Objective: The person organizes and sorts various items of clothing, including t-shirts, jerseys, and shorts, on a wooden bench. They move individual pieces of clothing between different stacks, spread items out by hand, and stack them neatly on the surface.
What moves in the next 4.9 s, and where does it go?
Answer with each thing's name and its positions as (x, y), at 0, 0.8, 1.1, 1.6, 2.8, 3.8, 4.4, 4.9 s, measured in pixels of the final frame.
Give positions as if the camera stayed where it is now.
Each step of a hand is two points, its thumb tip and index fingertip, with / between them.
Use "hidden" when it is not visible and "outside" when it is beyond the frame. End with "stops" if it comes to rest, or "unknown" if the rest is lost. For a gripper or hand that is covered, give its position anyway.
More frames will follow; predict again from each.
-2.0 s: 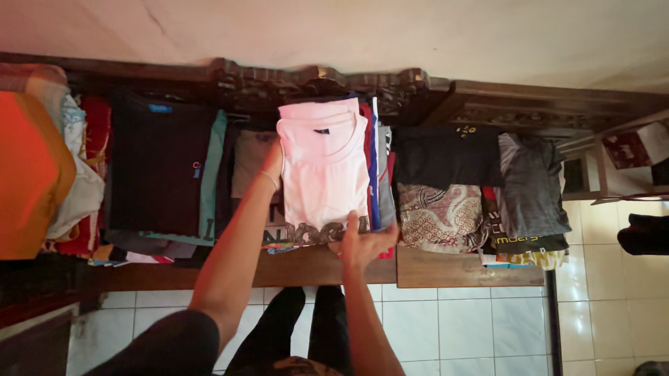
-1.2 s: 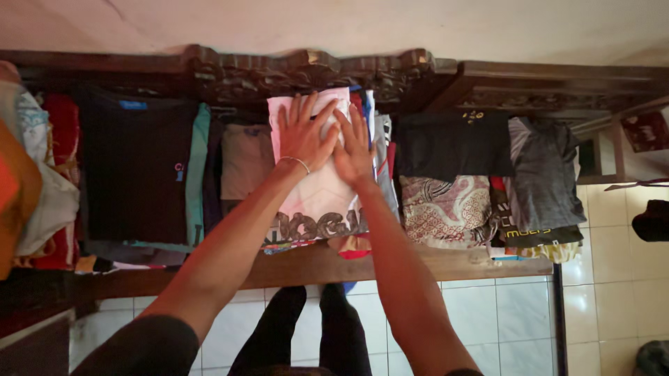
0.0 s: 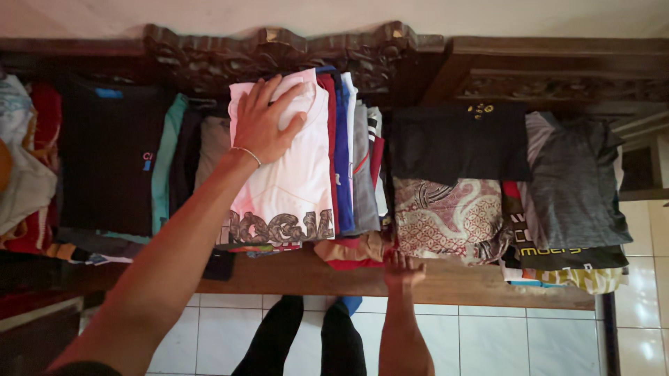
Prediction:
folded stack with black t-shirt and batik shorts: (452, 182) (452, 182) (452, 182) (452, 182) (446, 170) (465, 187) (469, 266) (446, 268)
left hand: (303, 119)/(299, 86) (302, 115)/(299, 84) (305, 115)/(304, 86) (387, 163)/(394, 128) (452, 225)/(460, 177) (476, 243)/(478, 206) (469, 328)/(477, 289) (370, 275)/(379, 271)
right hand: (427, 260)/(404, 246) (417, 241)/(403, 224) (441, 236)/(440, 234) (452, 217)/(470, 204) (460, 229)/(442, 215) (473, 247)/(467, 214) (479, 326)/(477, 287) (487, 323)/(475, 299)

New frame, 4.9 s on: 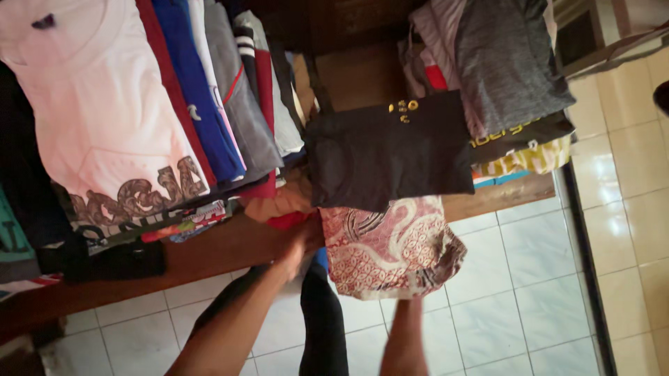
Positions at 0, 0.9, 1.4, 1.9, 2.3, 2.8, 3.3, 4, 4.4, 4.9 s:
folded stack with black t-shirt and batik shorts: (387, 201) (394, 192) (392, 204) (390, 220) (390, 238) (340, 346) (80, 260) outside (60, 125) (81, 123)
left hand: (308, 227)/(319, 221) (333, 192)/(358, 198) (317, 201)/(355, 203) (332, 224)/(348, 226) (344, 251)/(353, 244) (261, 347)/(282, 336) outside outside outside/(11, 171) (5, 163)/(38, 163)
right hand: (433, 247)/(421, 226) (434, 203)/(413, 199) (429, 222)/(402, 219) unknown

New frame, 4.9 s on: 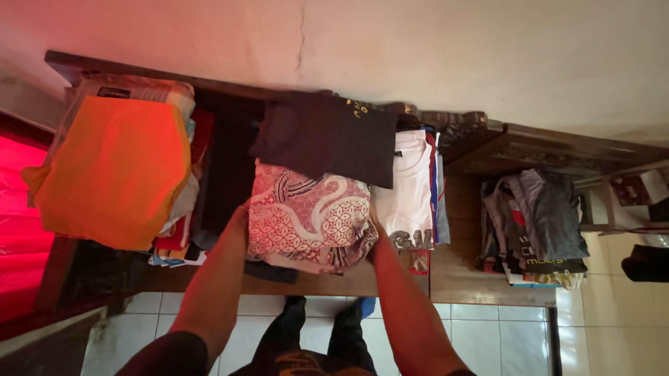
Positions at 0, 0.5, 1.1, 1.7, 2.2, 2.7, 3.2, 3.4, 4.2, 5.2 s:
left hand: (272, 192)/(282, 196) (280, 188)/(290, 193) (282, 183)/(292, 190) (275, 176)/(288, 185) (333, 170)/(336, 144) (325, 166)/(332, 146) (322, 165)/(331, 146) (321, 166)/(331, 146) (324, 168)/(332, 148) (328, 172)/(332, 149)

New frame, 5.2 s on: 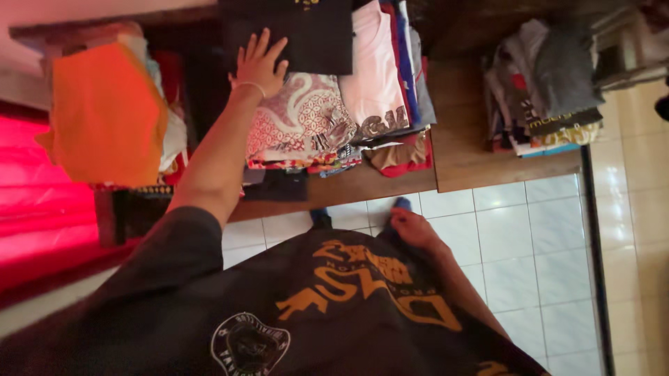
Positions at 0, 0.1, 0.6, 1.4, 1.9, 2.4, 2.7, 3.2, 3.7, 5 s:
two-tone gray t-shirt: (562, 69) (562, 69) (562, 69) (575, 64) (500, 111) (456, 99) (457, 101) (456, 101) (504, 130) (465, 105)
left hand: (285, 65)/(285, 41) (291, 67)/(290, 42) (358, 87)/(351, 71) (486, 153)/(492, 152) (459, 102)/(475, 97) (437, 88)/(429, 94) (468, 112)/(433, 102) (446, 137)/(431, 113) (456, 154)/(468, 151) (454, 127)/(429, 120)
right hand: (396, 222)/(394, 214) (407, 222)/(407, 213) (497, 167)/(492, 165) (598, 86)/(584, 88) (530, 118)/(515, 108) (458, 136)/(452, 136) (464, 145)/(462, 145) (461, 137)/(452, 139) (538, 128)/(528, 122) (470, 150)/(465, 148)

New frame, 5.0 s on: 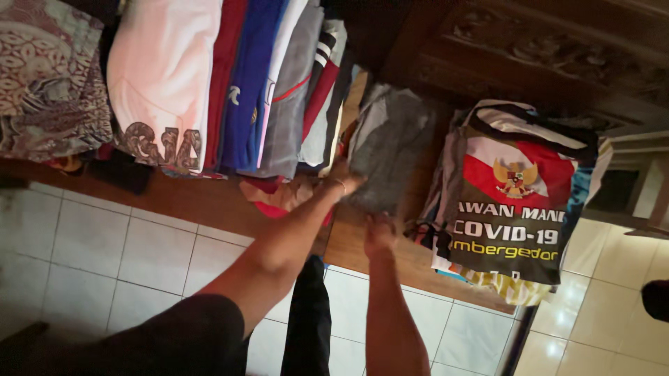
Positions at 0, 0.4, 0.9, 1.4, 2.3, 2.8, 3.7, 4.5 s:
COVID-19 print jersey: (513, 194) (513, 194) (513, 194) (537, 191) (525, 247) (393, 176) (373, 151) (380, 150)
left hand: (369, 171)/(346, 149) (349, 205)/(342, 197) (341, 215)/(334, 209) (337, 221)/(336, 219) (450, 210)/(476, 214) (353, 102)/(372, 101) (355, 132)/(351, 122) (353, 152)/(356, 138)
right hand: (379, 209)/(377, 203) (372, 223)/(375, 220) (504, 273)/(519, 272) (552, 262)/(547, 263) (564, 292)/(561, 261) (424, 250)/(421, 231) (384, 199)/(389, 207) (413, 226)/(418, 214)

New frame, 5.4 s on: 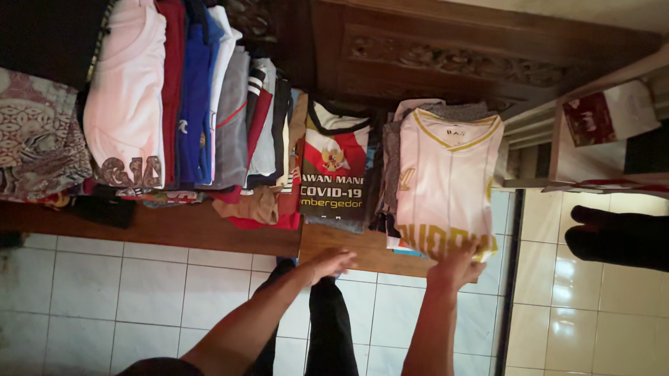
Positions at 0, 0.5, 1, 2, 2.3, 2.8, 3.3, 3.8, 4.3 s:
white jersey with gold trim: (447, 185) (414, 196) (337, 162) (337, 169) (338, 171) (337, 165) stops
gray speckled garment: (460, 111) (460, 111) (460, 111) (460, 111) (460, 111) (460, 111) (460, 111) (441, 170) (451, 159)
left hand: (350, 253)/(355, 257) (366, 147)/(404, 155) (307, 125)/(320, 120) (308, 216)/(306, 214) (307, 219)/(300, 218) (325, 232)/(338, 206) (389, 203)/(394, 179) (435, 241)/(458, 198) (453, 211)/(465, 172)
right hand: (474, 236)/(476, 234) (446, 232)/(451, 213) (365, 224)/(370, 209) (359, 216)/(358, 220) (358, 219)/(365, 222) (387, 224)/(397, 213) (437, 217)/(460, 196) (480, 215)/(494, 215) (500, 190)/(489, 182)

